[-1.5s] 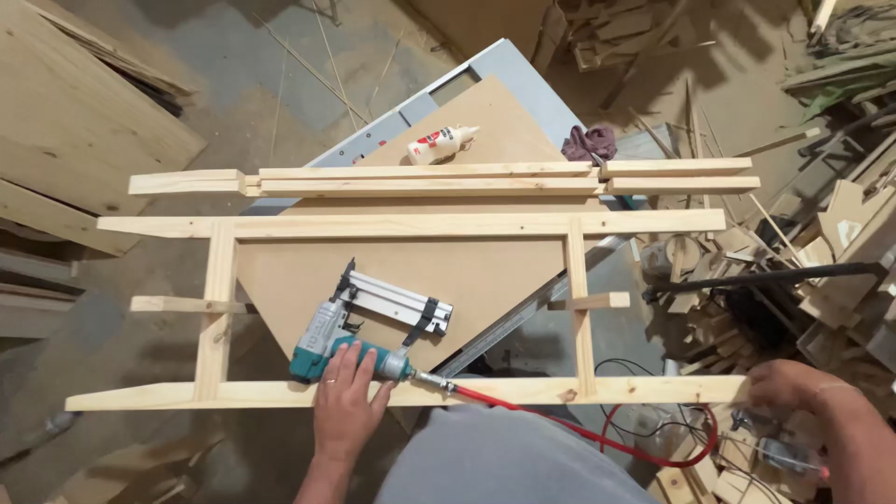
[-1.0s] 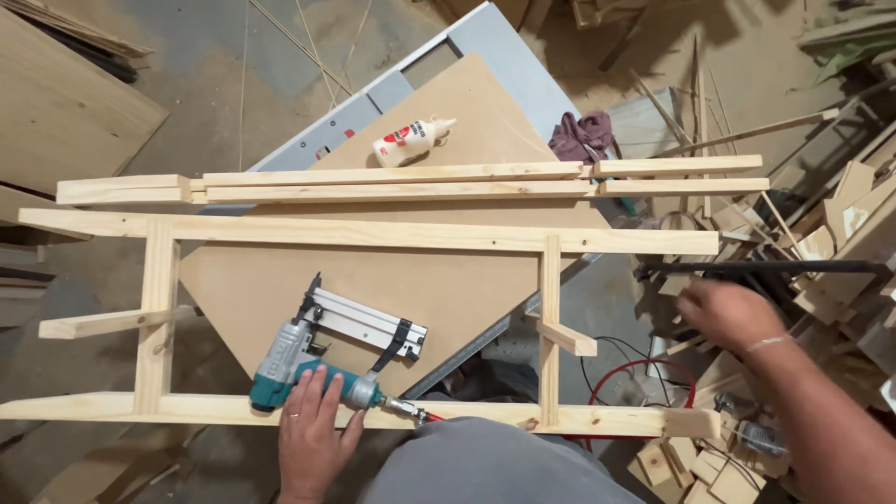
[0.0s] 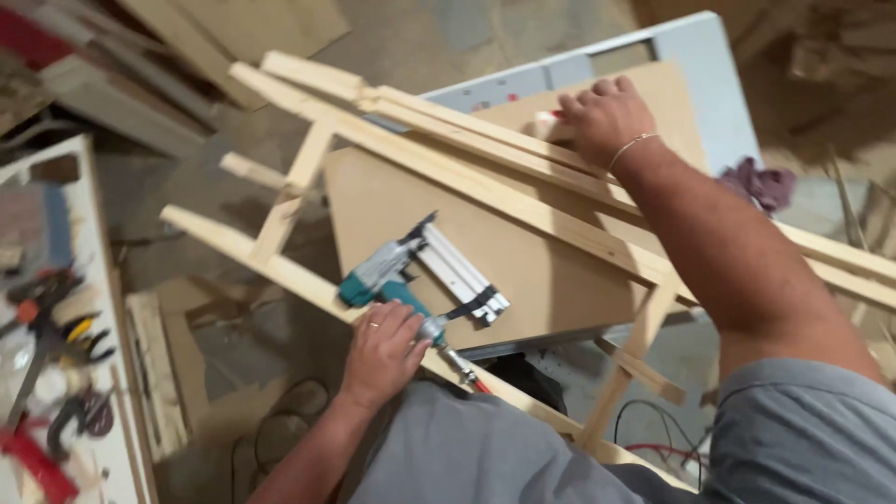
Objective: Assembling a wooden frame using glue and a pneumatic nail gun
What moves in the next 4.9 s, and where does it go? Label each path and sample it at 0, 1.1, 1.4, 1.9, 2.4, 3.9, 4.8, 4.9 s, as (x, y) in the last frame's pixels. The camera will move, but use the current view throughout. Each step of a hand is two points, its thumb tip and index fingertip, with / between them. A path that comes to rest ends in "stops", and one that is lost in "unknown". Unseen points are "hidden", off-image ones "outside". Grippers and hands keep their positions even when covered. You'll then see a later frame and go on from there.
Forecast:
white glue bottle: (552, 126) (737, 265) (809, 319) (741, 286) (726, 287) (768, 306) (545, 260) (544, 261)
left hand: (429, 339)/(421, 321) (446, 314)/(431, 310) (525, 280)/(528, 225) (537, 271)/(534, 205) (534, 272)/(534, 204) (570, 269)/(548, 215) (573, 283)/(548, 247) (570, 282)/(548, 246)

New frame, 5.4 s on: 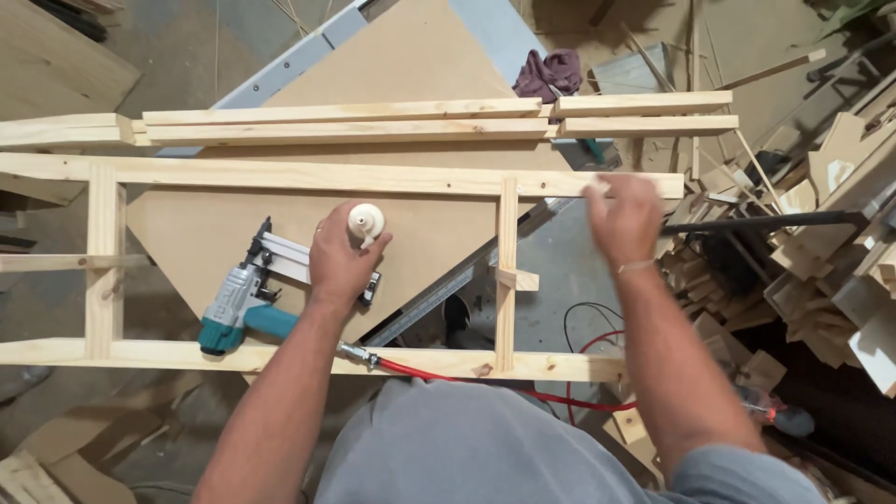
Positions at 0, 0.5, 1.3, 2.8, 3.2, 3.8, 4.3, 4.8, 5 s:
white glue bottle: (365, 223) (303, 229) (324, 205) (310, 218) stops
teal-handled knife: (594, 150) (594, 150) (585, 151) (591, 210) (552, 215) stops
left hand: (391, 239)/(361, 209) (312, 246)/(286, 209) (320, 224)/(304, 194) (478, 258)/(455, 186) stops
right hand: (586, 189)/(590, 181) (723, 200)/(718, 195) (581, 157)/(594, 153) (601, 233)/(593, 209) (572, 236)/(559, 220) (570, 239)/(557, 224) stops

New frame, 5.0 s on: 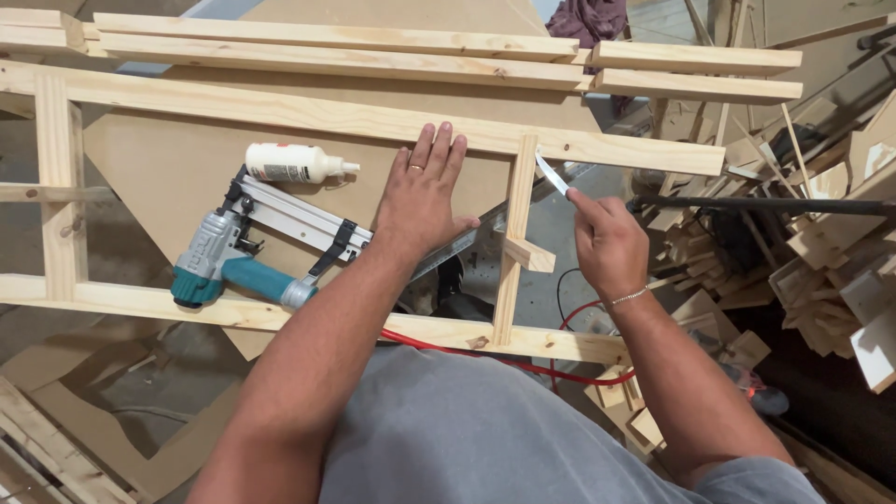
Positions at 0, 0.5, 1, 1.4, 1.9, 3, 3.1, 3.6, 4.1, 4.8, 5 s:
teal-handled knife: (564, 189) (587, 186) (572, 171) (570, 167) (574, 167) (571, 161) (569, 158) (569, 158) (569, 170) (576, 175) (579, 176)
right hand: (582, 213)/(570, 195) (603, 199)/(590, 184) (594, 196)/(583, 175) (593, 190)/(579, 170) (594, 192)/(582, 172) (599, 174)/(586, 168) (597, 172)/(584, 167) (596, 172)/(583, 165) (593, 186)/(580, 171) stops

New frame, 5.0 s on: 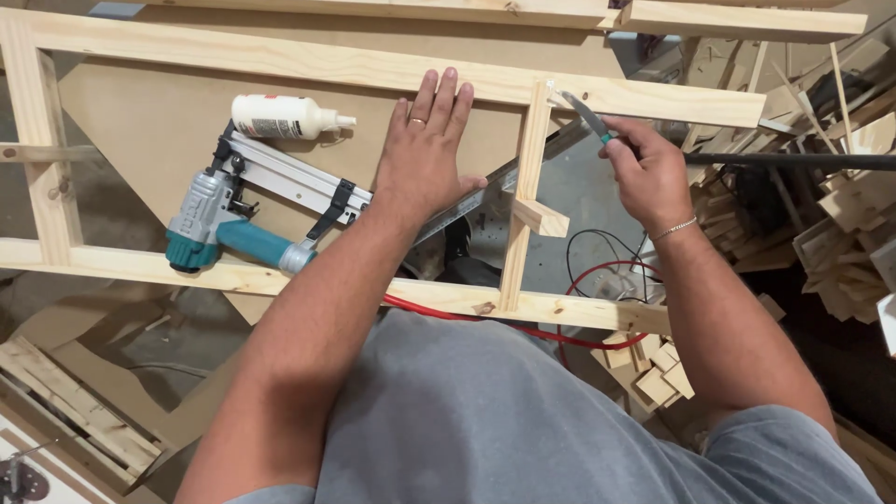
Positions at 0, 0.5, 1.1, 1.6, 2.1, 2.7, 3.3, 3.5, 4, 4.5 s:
teal-handled knife: (598, 127) (630, 279) (522, 344) (517, 336) (513, 347) stops
right hand: (611, 142)/(601, 121) (630, 276)/(632, 262) (522, 363)/(523, 338) (520, 362)/(520, 339) (516, 376)/(519, 352) (521, 371)/(518, 346) stops

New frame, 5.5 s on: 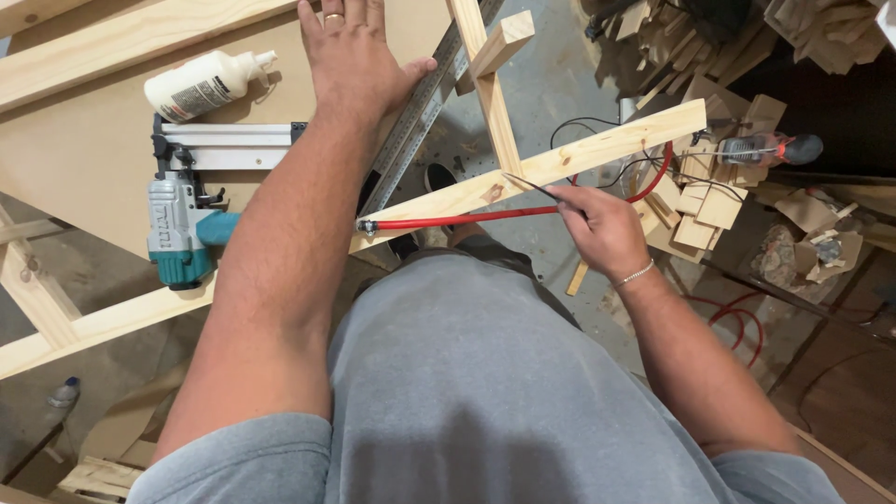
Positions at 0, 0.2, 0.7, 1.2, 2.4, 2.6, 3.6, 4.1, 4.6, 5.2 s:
teal-handled knife: (546, 192) (546, 194) (547, 197) (566, 190) (557, 204) (532, 212) (545, 197) (552, 202) (557, 191) (559, 183)
right hand: (565, 208)/(550, 190) (566, 207)/(551, 191) (572, 207)/(554, 195) (579, 203)/(566, 186) (575, 221)/(564, 200) (555, 232)/(542, 212) (557, 213)/(547, 195) (571, 216)/(558, 198) (581, 202)/(558, 194) (582, 205)/(561, 186)

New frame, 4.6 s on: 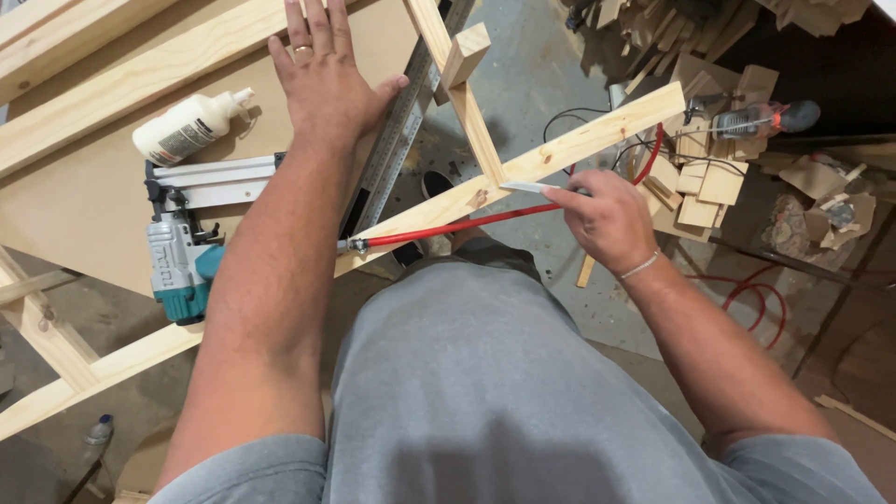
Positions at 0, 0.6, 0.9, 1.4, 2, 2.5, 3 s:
left hand: (408, 76)/outside (407, 75)/outside (407, 76)/outside (406, 75)/outside (407, 72)/outside (407, 81)/outside (381, 62)/(329, 3)
right hand: (567, 197)/(543, 192) (570, 200)/(545, 184) (564, 209)/(540, 195) (557, 204)/(529, 193) (550, 220)/(535, 198) (544, 214)/(533, 193) (539, 209)/(535, 170)

